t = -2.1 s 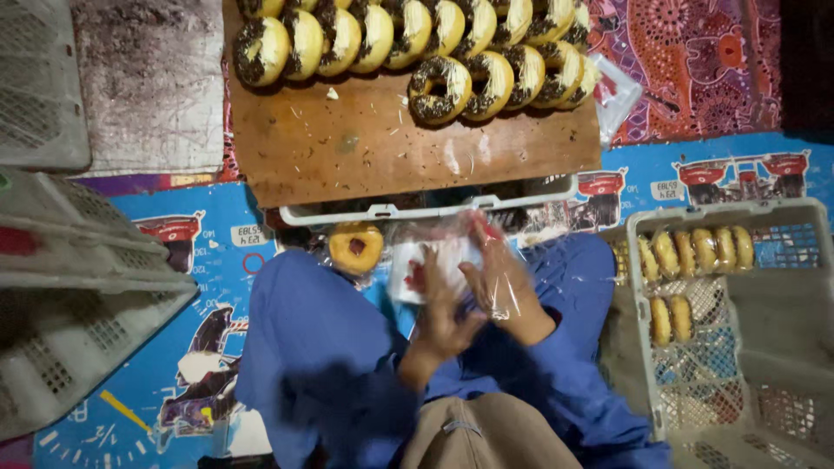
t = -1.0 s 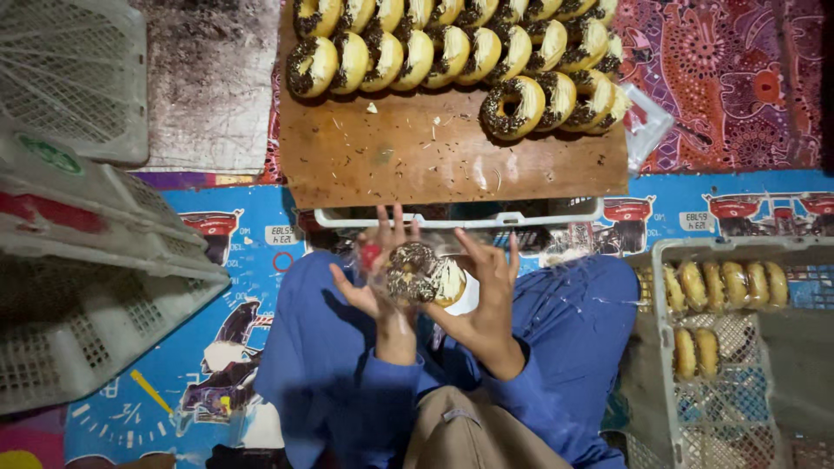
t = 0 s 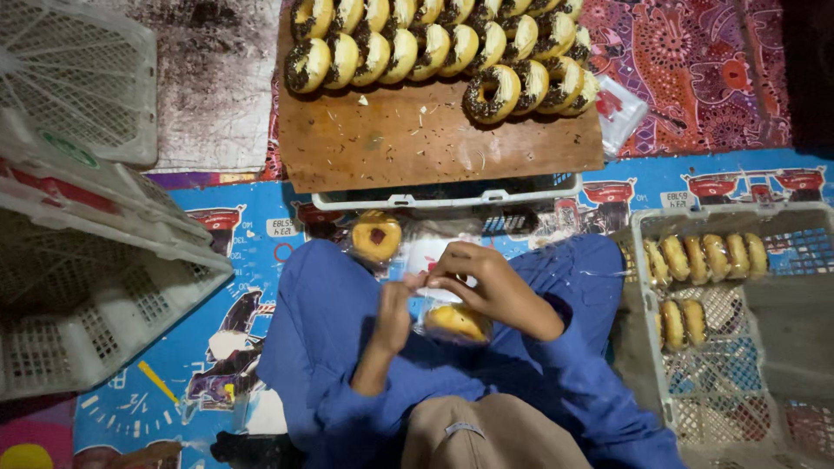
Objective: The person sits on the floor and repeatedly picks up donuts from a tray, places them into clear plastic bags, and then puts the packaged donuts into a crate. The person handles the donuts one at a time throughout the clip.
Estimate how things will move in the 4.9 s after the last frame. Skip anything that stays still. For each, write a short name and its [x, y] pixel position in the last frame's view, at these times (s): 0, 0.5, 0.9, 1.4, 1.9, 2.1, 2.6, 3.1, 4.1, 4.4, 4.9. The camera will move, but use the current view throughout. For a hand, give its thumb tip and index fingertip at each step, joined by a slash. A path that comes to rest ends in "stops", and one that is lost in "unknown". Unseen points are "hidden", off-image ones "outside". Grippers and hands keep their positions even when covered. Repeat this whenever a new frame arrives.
chocolate and cheese topped donut: [456, 323] [464, 339] [351, 282] [409, 327] [357, 282] [330, 261] [375, 237] [387, 255] [564, 369] [739, 330] [707, 316]
clear plastic bag with red logo: [453, 319] [462, 336] [353, 283] [409, 329] [358, 279] [333, 263] [375, 241] [387, 256] [562, 369] [738, 330] [707, 316]
stack of bagged donuts: [375, 237] [375, 237] [375, 237] [375, 237] [375, 237] [375, 237] [381, 238] [386, 238] [585, 329] [784, 316] [746, 315]
left hand: [418, 275]/[434, 279] [440, 323]/[432, 325] [334, 292]/[322, 262] [370, 284]/[388, 278] [310, 251]/[316, 254] [301, 281]/[301, 288] [358, 249]/[343, 245] [391, 240]/[383, 232] [563, 391]/[571, 281] [663, 314]/[633, 241] [415, 268]/[420, 258]
right hand: [438, 289]/[435, 279] [466, 320]/[446, 298] [537, 244]/[542, 207] [422, 294]/[410, 268] [382, 227]/[378, 237] [371, 259]/[371, 273] [383, 248]/[397, 252] [387, 251]/[393, 245] [558, 376]/[601, 315] [724, 340]/[796, 318] [817, 333]/[810, 325]

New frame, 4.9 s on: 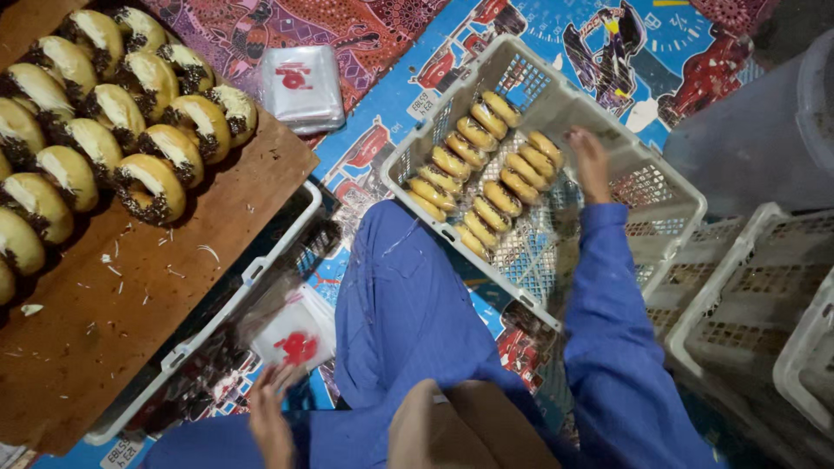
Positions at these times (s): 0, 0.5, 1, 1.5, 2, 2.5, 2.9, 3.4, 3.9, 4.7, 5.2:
chocolate and cheese topped donut: [150, 189] [150, 189] [150, 189] [150, 189] [150, 189] [150, 189] [150, 189] [150, 189] [167, 300] [218, 454] [222, 444]
clear plastic bag with red logo: [294, 339] [294, 339] [294, 339] [294, 339] [294, 339] [303, 344] [277, 315] [186, 397] [160, 435] [196, 441] [203, 438]
left hand: [268, 384]/[269, 364] [261, 381]/[274, 359] [253, 391]/[273, 369] [297, 371]/[284, 364] [299, 359]/[266, 366] [261, 363]/[234, 376] [326, 352]/[310, 323] [140, 420]/[146, 399] outside/[109, 434] outside/[122, 435] outside/[130, 425]
right hand: [575, 135]/[570, 127] [564, 166]/[535, 150] [531, 199]/[489, 200] [529, 186]/[536, 158] [266, 334]/[252, 328] [291, 341]/[288, 332] [285, 341]/[244, 323] [228, 432]/[177, 410] [174, 342]/[100, 244] outside/[158, 410] outside/[160, 392]

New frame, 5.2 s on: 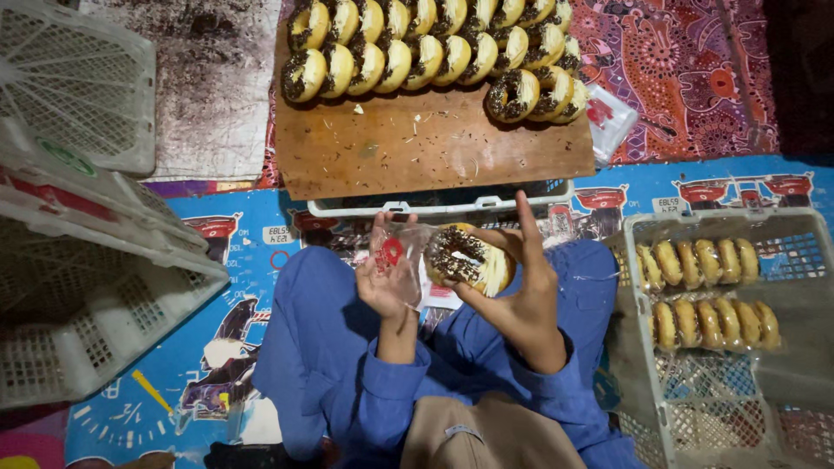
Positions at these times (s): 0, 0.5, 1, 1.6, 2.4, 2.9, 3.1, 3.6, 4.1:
chocolate and cheese topped donut: [468, 263] [461, 253] [419, 263] [436, 268] [440, 311] [410, 274] [395, 312] [351, 273] [339, 278]
clear plastic bag with red logo: [397, 261] [395, 258] [410, 261] [432, 268] [435, 307] [411, 281] [397, 322] [355, 280] [342, 289]
left hand: [369, 258]/[381, 212] [356, 261]/[385, 218] [370, 256]/[384, 206] [413, 254]/[399, 228] [421, 302]/[424, 294] [396, 314]/[333, 281] [357, 278]/[374, 275] [310, 256]/[311, 257] [322, 286]/[315, 294]
right hand: [459, 283]/[527, 195] [445, 272]/[521, 189] [421, 294]/[447, 218] [457, 306]/[445, 298] [482, 267]/[478, 255] [397, 297]/[416, 240] [399, 292]/[392, 258] [381, 236]/[378, 242] [403, 291]/[415, 279]

